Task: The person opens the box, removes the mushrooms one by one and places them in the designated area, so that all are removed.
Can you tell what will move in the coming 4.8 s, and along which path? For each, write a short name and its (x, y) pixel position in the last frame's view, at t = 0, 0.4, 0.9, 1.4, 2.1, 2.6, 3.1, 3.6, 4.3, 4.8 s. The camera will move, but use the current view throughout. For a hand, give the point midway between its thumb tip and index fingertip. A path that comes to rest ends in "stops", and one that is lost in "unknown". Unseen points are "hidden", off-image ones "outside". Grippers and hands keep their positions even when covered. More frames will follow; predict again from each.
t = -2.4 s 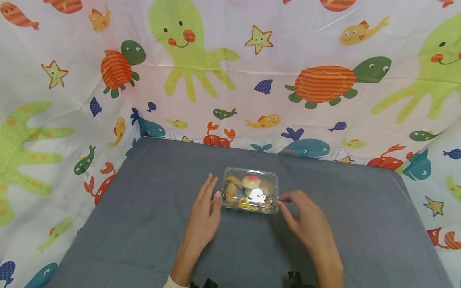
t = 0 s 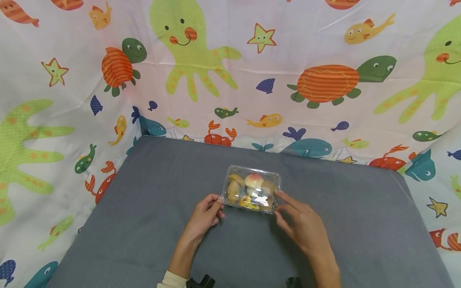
right hand: (278, 212) (279, 210) (280, 209) (282, 210) (282, 203) (287, 189) (292, 176) (293, 165) (292, 156) (289, 154)

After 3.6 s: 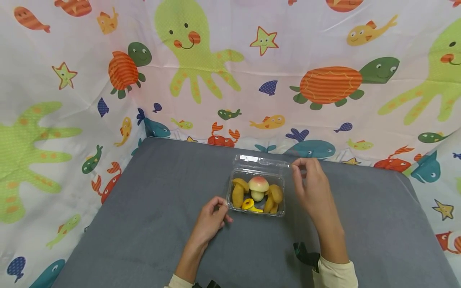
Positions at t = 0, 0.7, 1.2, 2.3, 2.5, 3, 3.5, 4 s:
right hand: (296, 166) (294, 157) (292, 155) (288, 162) (288, 161) (287, 162) (286, 163) (284, 168)

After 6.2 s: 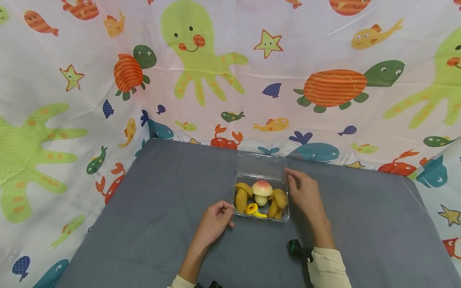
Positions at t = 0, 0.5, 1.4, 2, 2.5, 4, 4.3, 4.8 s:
right hand: (289, 172) (297, 174) (288, 195) (281, 203) (279, 203) (284, 196) (286, 195) (290, 193)

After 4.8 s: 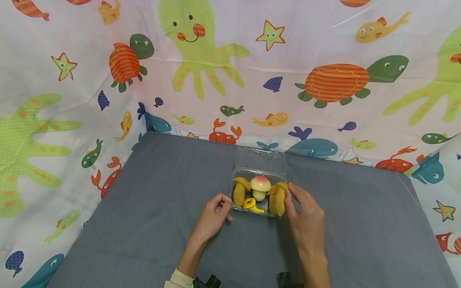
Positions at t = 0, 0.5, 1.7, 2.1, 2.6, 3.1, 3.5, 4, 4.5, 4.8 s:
yellow-brown toy mushroom: (279, 198) (291, 193) (306, 179) (305, 178) stops
right hand: (290, 189) (301, 183) (315, 170) (313, 169) (311, 167) (308, 167) (306, 167) (305, 168) (307, 168) (309, 170)

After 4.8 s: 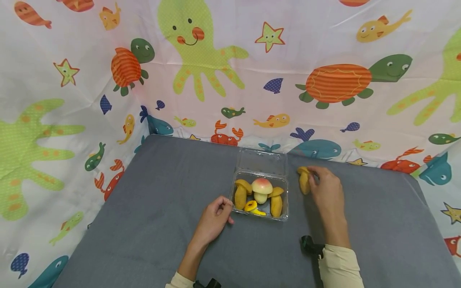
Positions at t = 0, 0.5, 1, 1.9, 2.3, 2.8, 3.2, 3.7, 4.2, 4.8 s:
right hand: (311, 171) (314, 171) (319, 173) (333, 161) (350, 159) (361, 163) (358, 166) (340, 169) (309, 176) (276, 183)

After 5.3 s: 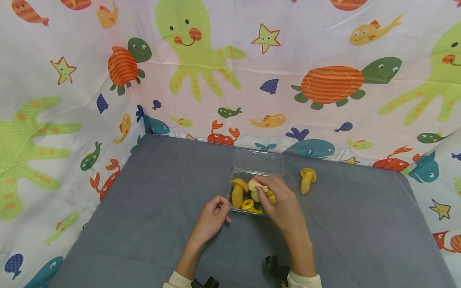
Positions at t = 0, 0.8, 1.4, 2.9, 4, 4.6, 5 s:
yellow-brown toy mushroom: (238, 193) (238, 193) (238, 193) (237, 193) (240, 191) (249, 189) (253, 189)
right hand: (258, 184) (246, 184) (243, 183) (244, 181) (248, 178) (256, 177) (260, 176)

